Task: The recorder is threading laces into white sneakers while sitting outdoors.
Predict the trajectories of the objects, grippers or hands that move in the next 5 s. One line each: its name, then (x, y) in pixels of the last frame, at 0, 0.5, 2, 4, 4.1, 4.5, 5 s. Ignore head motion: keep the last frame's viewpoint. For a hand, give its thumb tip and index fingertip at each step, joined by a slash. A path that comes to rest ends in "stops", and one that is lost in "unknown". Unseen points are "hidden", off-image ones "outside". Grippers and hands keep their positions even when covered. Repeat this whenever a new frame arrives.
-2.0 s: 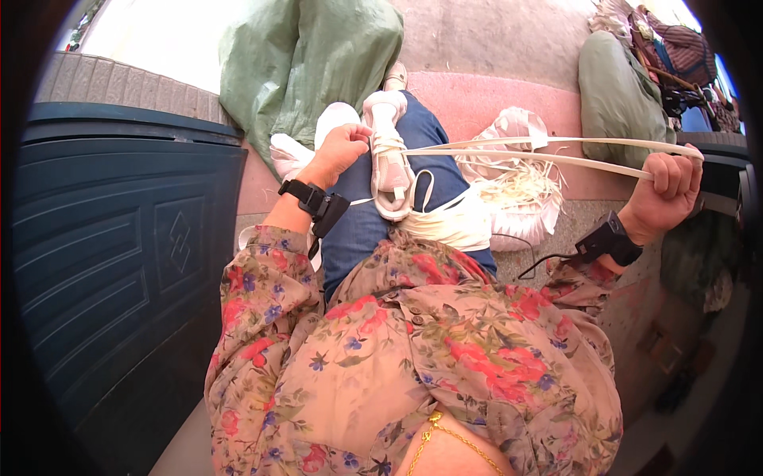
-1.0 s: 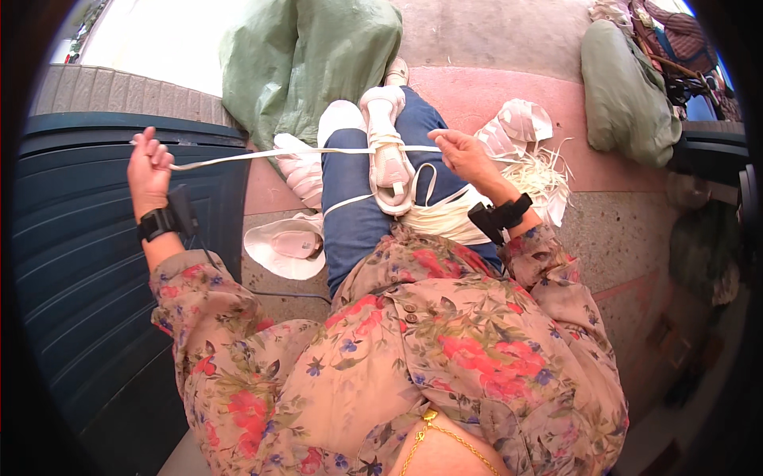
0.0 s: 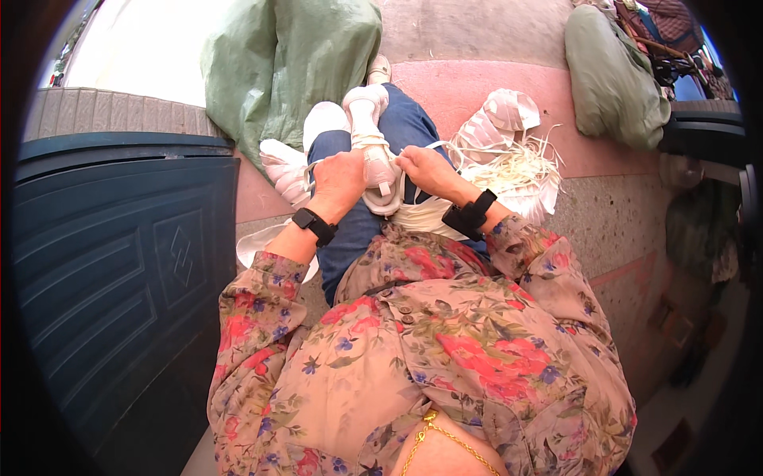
flat cream shoelace: (376, 143) (375, 141) (347, 123) (370, 149) (371, 148) (382, 147) (375, 140)
left hand: (363, 162)/(355, 165) (373, 154)/(372, 157) (180, 33)/(191, 30) (329, 150)/(330, 144) (349, 148)/(350, 141) (369, 151)/(374, 136) (366, 156)/(366, 151)
right hand: (398, 160)/(405, 164) (392, 150)/(390, 135) (395, 150)/(396, 151) (538, 103)/(540, 99) (502, 103)/(503, 96) (394, 152)/(392, 147) (392, 146)/(390, 138)

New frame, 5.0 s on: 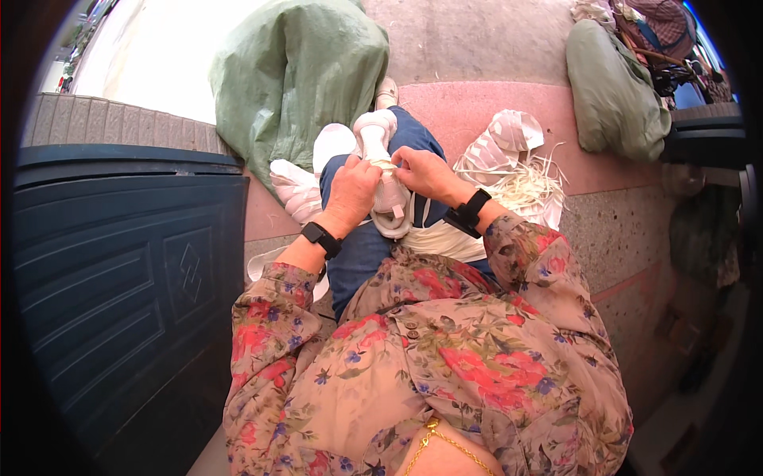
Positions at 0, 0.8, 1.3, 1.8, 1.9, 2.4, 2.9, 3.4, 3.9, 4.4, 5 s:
flat cream shoelace: (384, 164) (382, 172) (381, 171) (383, 173) (385, 172) (384, 171) (382, 177) (382, 169) (382, 171) (402, 171) (391, 163)
left hand: (376, 180)/(376, 175) (369, 199)/(361, 191) (305, 158)/(314, 175) (320, 193)/(301, 186) (330, 190)/(316, 177) (357, 183)/(357, 183) (358, 197)/(356, 199) (367, 185)/(363, 186) (368, 195)/(363, 187) (398, 166)/(390, 163) (403, 148)/(400, 145)
right hand: (400, 170)/(399, 162) (416, 172)/(403, 157) (446, 128)/(435, 125) (449, 157)/(446, 159) (448, 171)/(452, 165) (419, 178)/(419, 178) (411, 181)/(409, 182) (409, 181)/(410, 179) (409, 180)/(412, 179) (409, 179)/(417, 174) (402, 189)/(399, 186)

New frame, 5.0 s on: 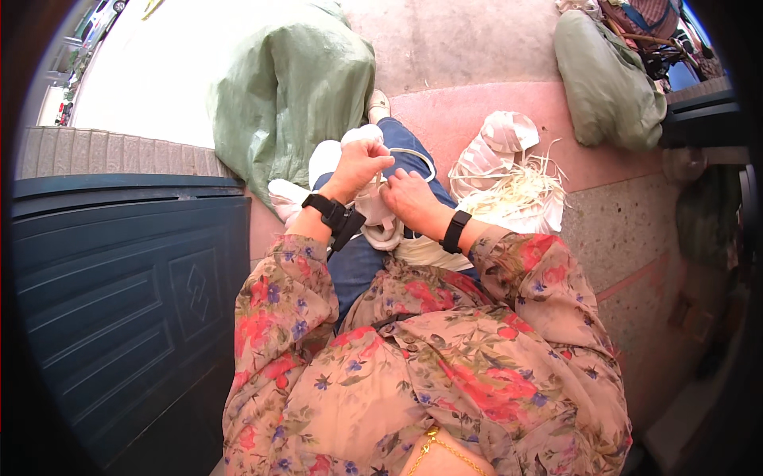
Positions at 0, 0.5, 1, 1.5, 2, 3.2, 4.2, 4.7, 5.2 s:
flat cream shoelace: (381, 176) (397, 177) (388, 187) (369, 193) (362, 192) (342, 169) (375, 190) stops
left hand: (392, 160)/(388, 158) (411, 167)/(409, 156) (344, 192)/(352, 181) (349, 194)/(350, 169) (335, 194)/(327, 177) (398, 221)/(403, 218) (349, 217)/(354, 219) stops
right hand: (395, 201)/(391, 198) (424, 154)/(420, 151) (582, 79)/(582, 68) (379, 210)/(383, 218) (374, 207)/(376, 207) (354, 135)/(335, 154) (410, 197)/(411, 198) stops

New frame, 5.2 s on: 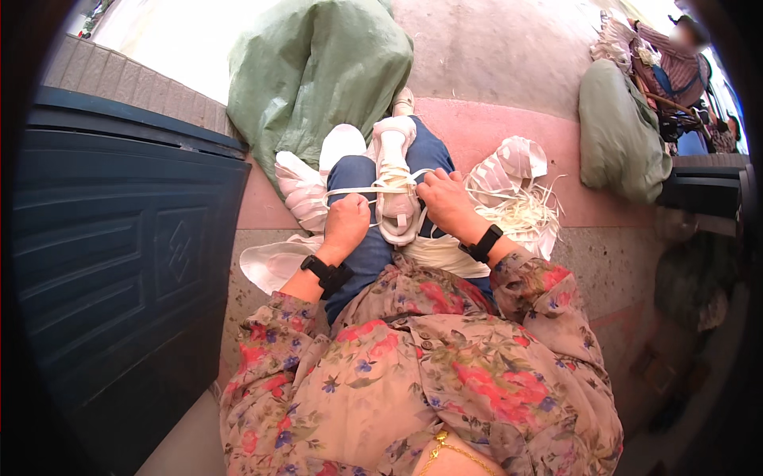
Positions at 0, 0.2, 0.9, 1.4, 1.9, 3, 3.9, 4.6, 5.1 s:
left hand: (363, 200)/(363, 204) (365, 192)/(363, 194) (367, 193)/(366, 198) (379, 198)/(380, 206) (375, 205)/(371, 204) (407, 203)/(409, 207) (395, 191)/(392, 188) (282, 197)/(282, 189) (318, 206)/(317, 198)
right hand: (429, 198)/(428, 198) (421, 192)/(421, 190) (430, 202)/(429, 198) (429, 203)/(428, 201) (425, 199)/(424, 196) (421, 200)/(424, 200) (436, 204)/(430, 199) (458, 200)/(464, 201) (438, 156)/(442, 149)

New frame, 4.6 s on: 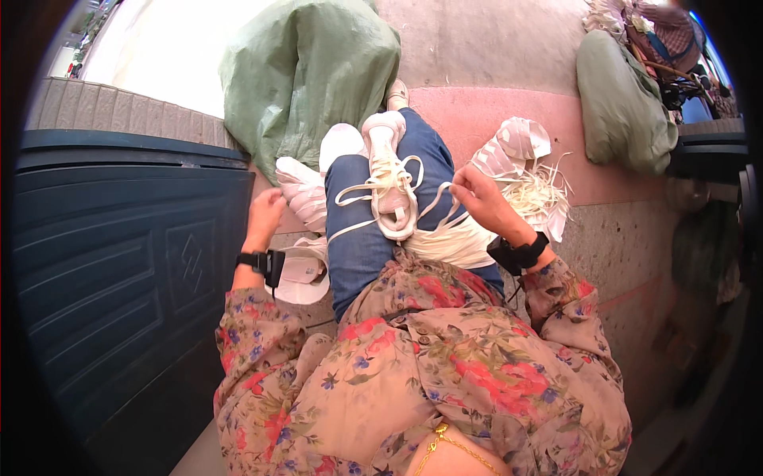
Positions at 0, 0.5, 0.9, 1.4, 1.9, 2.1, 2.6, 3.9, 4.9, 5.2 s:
white and pink sneaker upper: (390, 178) (390, 178) (386, 178) (275, 214) (275, 214) (275, 214) (275, 214) (415, 172) (408, 184) hidden
stack of white sneaker uppers: (303, 271) (303, 271) (303, 271) (256, 265) (206, 248) (252, 249) (269, 238) (274, 205) stops
white and pink sneaker upper: hidden hidden hidden hidden (312, 170) (331, 164) (353, 165) (364, 139) (361, 153) (383, 164)
left hand: (284, 200)/(283, 192) (318, 205)/(317, 198) (262, 265)/(244, 259) (241, 243)/(240, 251) (270, 156)/(265, 160) (274, 186)/(282, 185) (307, 215)/(301, 229) (357, 179)/(355, 157) (352, 198)/(350, 175) (367, 223)/(368, 190)
right hand: (455, 187)/(461, 187) (430, 144)/(435, 136) (394, 151)/(403, 152) (444, 111)/(431, 130) (299, 227)/(304, 206) (326, 181)/(330, 180) (374, 174)/(372, 180) (431, 170)/(425, 179) (414, 151)/(407, 162) (419, 148)/(409, 159)

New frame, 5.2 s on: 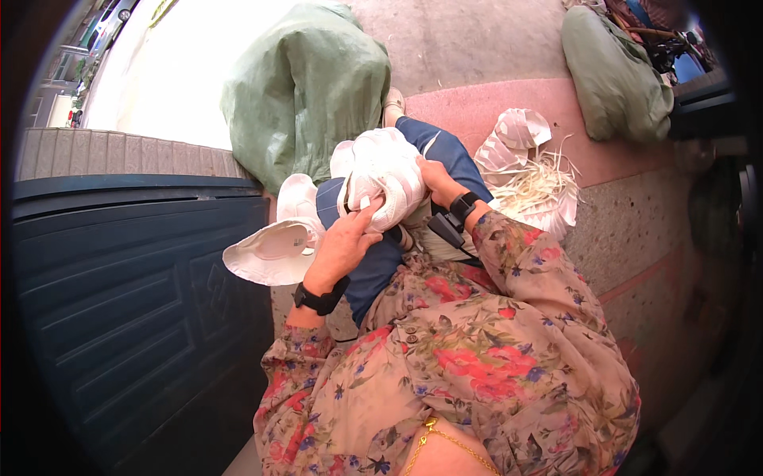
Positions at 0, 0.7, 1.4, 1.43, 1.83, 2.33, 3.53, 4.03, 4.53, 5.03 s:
white and pink sneaker upper: (384, 176) (398, 172) (389, 166) (390, 175) (391, 179) (390, 179) (389, 176) (389, 176) (393, 188) (396, 190)
flat cream shoelace: hidden hidden (431, 174) (431, 174) (431, 174) (431, 174) (416, 205) (406, 179) (396, 165) (394, 165)
left hand: (374, 234)/(371, 203) (400, 230)/(408, 196) (409, 231)/(420, 210) (409, 231)/(419, 210) (363, 210)/(361, 187) (375, 205)/(374, 205) (415, 210)/(413, 222) (415, 191)/(413, 193) (388, 171)/(378, 170) (389, 170)/(379, 172)
right hand: (418, 155)/(410, 167) (424, 158)/(411, 168) (425, 195)/(430, 196) (419, 197)/(424, 196) (388, 181)/(384, 177) (398, 206)/(391, 199) (415, 226)/(418, 235) (407, 176)/(403, 178) (402, 161)/(404, 162) (398, 161)/(403, 164)

